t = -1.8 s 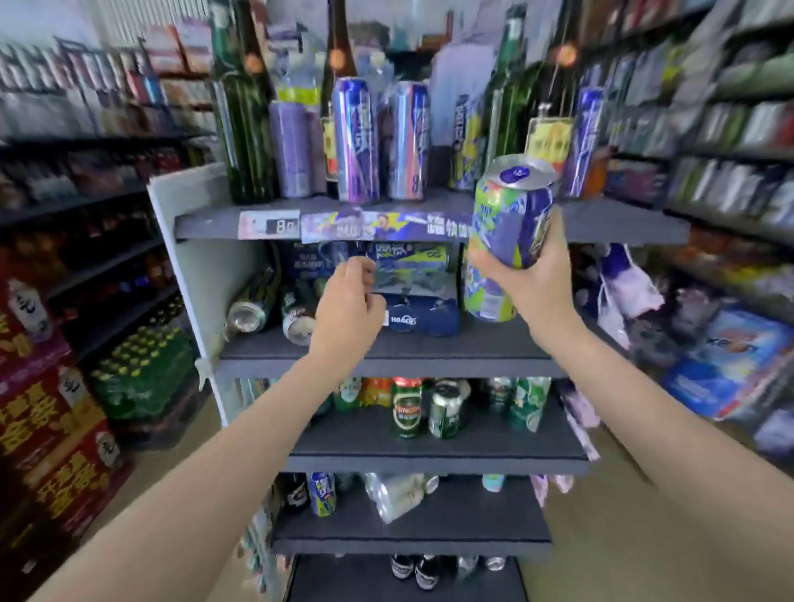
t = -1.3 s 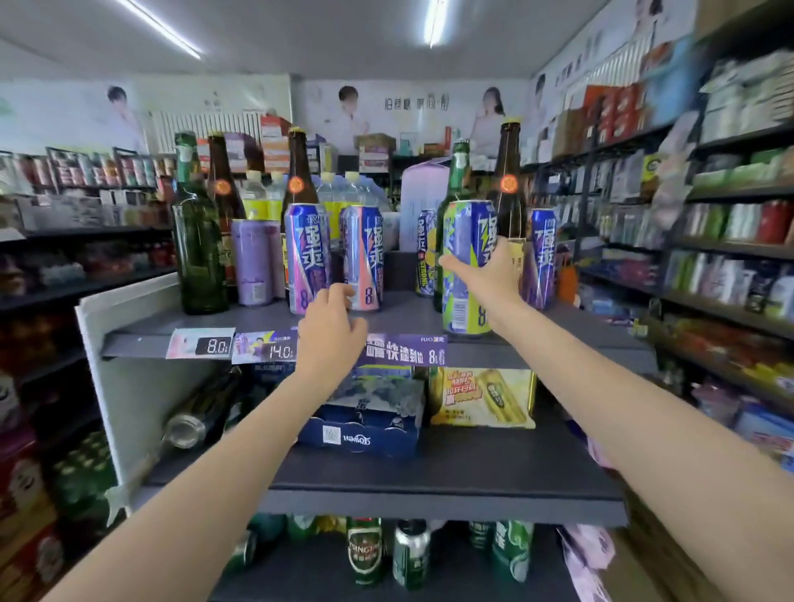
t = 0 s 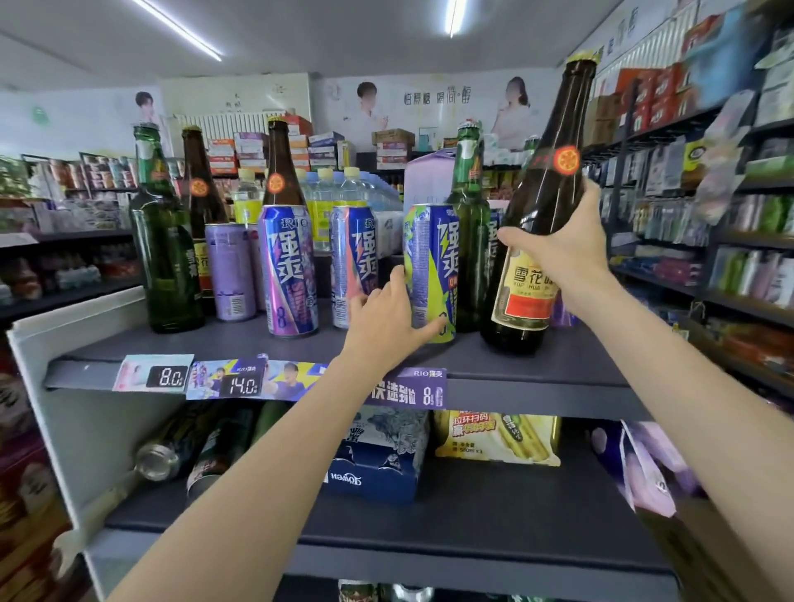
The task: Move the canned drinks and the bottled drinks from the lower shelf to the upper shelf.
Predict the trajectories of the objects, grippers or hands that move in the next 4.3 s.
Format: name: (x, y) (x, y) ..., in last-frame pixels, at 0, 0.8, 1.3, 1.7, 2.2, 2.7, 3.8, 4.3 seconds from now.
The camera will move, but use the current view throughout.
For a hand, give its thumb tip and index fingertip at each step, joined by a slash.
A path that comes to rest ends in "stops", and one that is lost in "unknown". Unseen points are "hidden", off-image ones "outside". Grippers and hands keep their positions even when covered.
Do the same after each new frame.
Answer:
tall brown Snow beer bottle with yellow label: (541, 223) outside outside outside outside outside outside hidden
left hand: (444, 310)/(403, 264) outside outside outside outside outside outside outside/(77, 575)
right hand: (499, 229)/(565, 175) outside outside outside outside outside outside outside/(150, 537)

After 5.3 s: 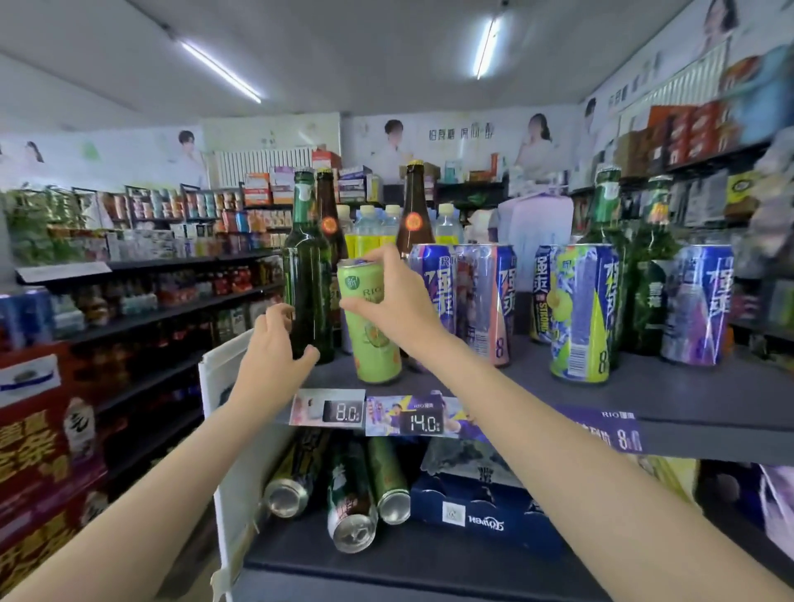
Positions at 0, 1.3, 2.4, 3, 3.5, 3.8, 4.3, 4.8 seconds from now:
green glass Snow beer bottle: (308, 276) (341, 250) outside outside outside outside outside outside
left hand: (313, 340)/(291, 308) (323, 339)/(279, 284) outside outside outside outside outside outside
right hand: (337, 299)/(362, 264) (325, 236)/(353, 218) outside outside outside outside outside outside

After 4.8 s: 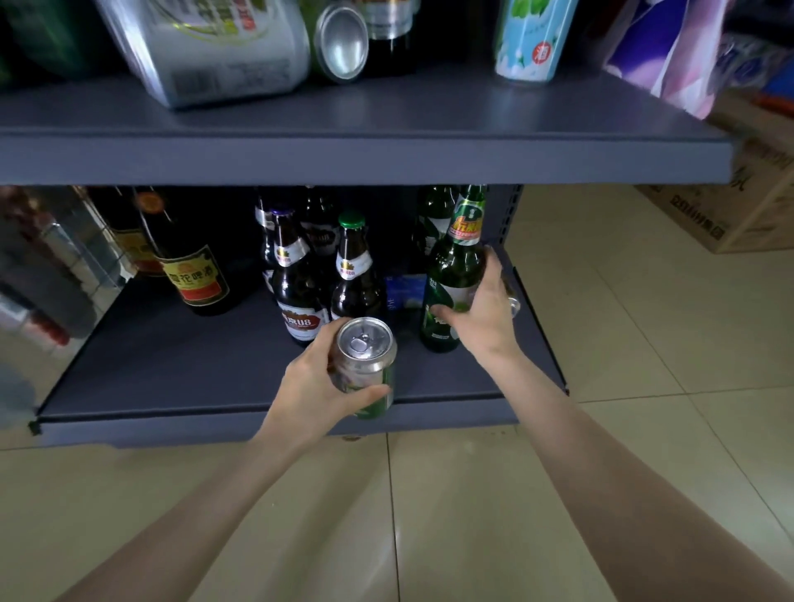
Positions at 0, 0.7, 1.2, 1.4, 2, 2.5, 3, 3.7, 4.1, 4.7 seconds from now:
brown beer bottle with green cap and white label: (357, 279) (357, 279) (357, 279) (357, 279) (358, 285) (362, 289) (241, 318) (230, 279) stops
green glass Snow beer bottle: (455, 273) (470, 260) (470, 260) (470, 260) (451, 273) (444, 265) (383, 258) (369, 250) stops
short green and silver beer can: (365, 365) (534, 163) (473, 23) (451, 16) (448, 63) stops
slim blue RIO Light can: (404, 290) (404, 290) (404, 290) (404, 290) (404, 290) (404, 290) (404, 290) (401, 292) (402, 304) (437, 366)
left hand: (387, 391)/(364, 324) (475, 142)/(468, 18) (284, 74)/(282, 70) (246, 161)/(261, 136) (385, 312)/(331, 267) (389, 310)/(335, 277) (277, 336)/(226, 299) (260, 296)/(203, 267) (267, 346)/(259, 317) (402, 358)/(386, 346)
right hand: (428, 305)/(478, 248) (513, 240)/(565, 85) (442, 49)/outside (427, 45)/outside (430, 324)/(463, 283) (419, 322)/(451, 278) (366, 316)/(397, 276) (407, 314)/(416, 272) (406, 327)/(433, 285) (443, 389)/(456, 362)

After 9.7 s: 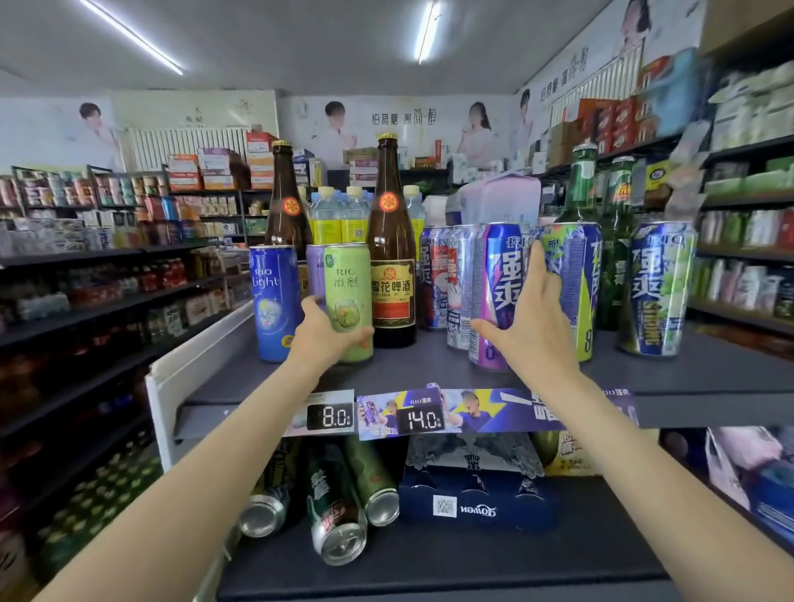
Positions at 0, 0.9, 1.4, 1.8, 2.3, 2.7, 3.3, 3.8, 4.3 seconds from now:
tall blue and purple Strong can: (500, 297) (502, 273) (502, 273) hidden hidden hidden hidden hidden hidden
tall brown Snow beer bottle with yellow label: (391, 254) (394, 253) (451, 237) outside outside outside outside outside outside
left hand: (372, 328)/(321, 297) (350, 333)/(317, 306) (322, 314)/(309, 289) outside outside outside outside outside outside
right hand: (469, 317)/(537, 238) (364, 291)/(413, 263) (409, 317)/(445, 257) outside outside outside outside outside outside

